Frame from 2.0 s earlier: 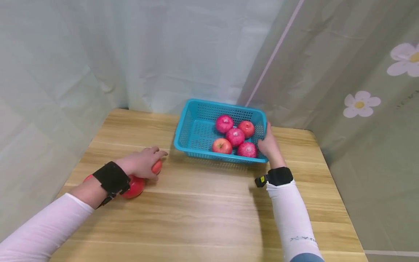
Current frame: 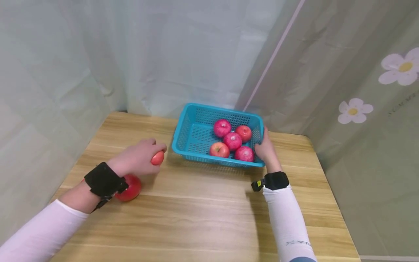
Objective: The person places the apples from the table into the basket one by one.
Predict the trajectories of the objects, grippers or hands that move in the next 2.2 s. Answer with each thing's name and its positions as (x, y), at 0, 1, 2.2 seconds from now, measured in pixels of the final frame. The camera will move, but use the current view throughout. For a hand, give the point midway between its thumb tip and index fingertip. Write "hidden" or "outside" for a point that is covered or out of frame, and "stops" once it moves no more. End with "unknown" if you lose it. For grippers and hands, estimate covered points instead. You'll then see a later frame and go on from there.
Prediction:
red-yellow apple: (155, 157) (201, 135) hidden
left hand: (154, 160) (201, 137) (206, 130)

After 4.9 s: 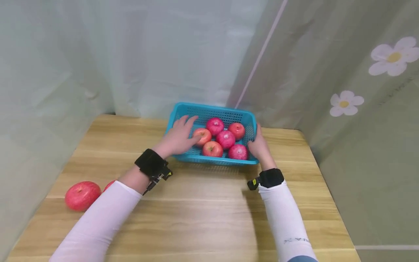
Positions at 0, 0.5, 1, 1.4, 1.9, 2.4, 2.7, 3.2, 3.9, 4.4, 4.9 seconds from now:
red apple: (113, 188) (113, 188) (113, 188) (113, 188) (113, 188) (113, 188) (113, 188) (121, 194) (121, 193) (122, 193) (127, 192)
left hand: (192, 126) (179, 133) (163, 144) (153, 151) (139, 171) (129, 186) (127, 195) (125, 197) (125, 198) (126, 197) (129, 195)

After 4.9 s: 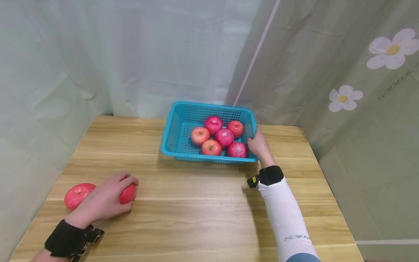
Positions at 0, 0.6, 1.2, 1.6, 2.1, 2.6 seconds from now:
red apple: (124, 193) (130, 181) (149, 154) (171, 134) (186, 119) (191, 118)
left hand: (128, 196) (133, 182) (150, 156) (171, 137) (183, 122) (188, 115)

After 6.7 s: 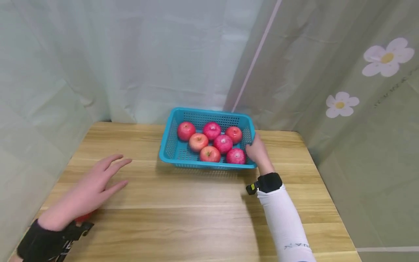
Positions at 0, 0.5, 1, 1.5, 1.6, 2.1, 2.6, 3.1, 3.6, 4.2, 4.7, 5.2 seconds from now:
large red apple: (81, 212) (81, 212) (81, 204) (82, 203) (83, 202) (84, 203) (88, 199) (135, 172) (175, 156) (186, 149) stops
left hand: (122, 172) (86, 200) (89, 202) (88, 201) (88, 199) (89, 200) (93, 196) (136, 172) (176, 155) (186, 148) stops

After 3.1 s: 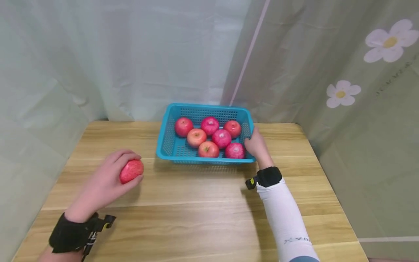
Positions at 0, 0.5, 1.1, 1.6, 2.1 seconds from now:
large red apple: (130, 171) (170, 153) (182, 146) stops
left hand: (132, 170) (172, 153) (184, 145) stops

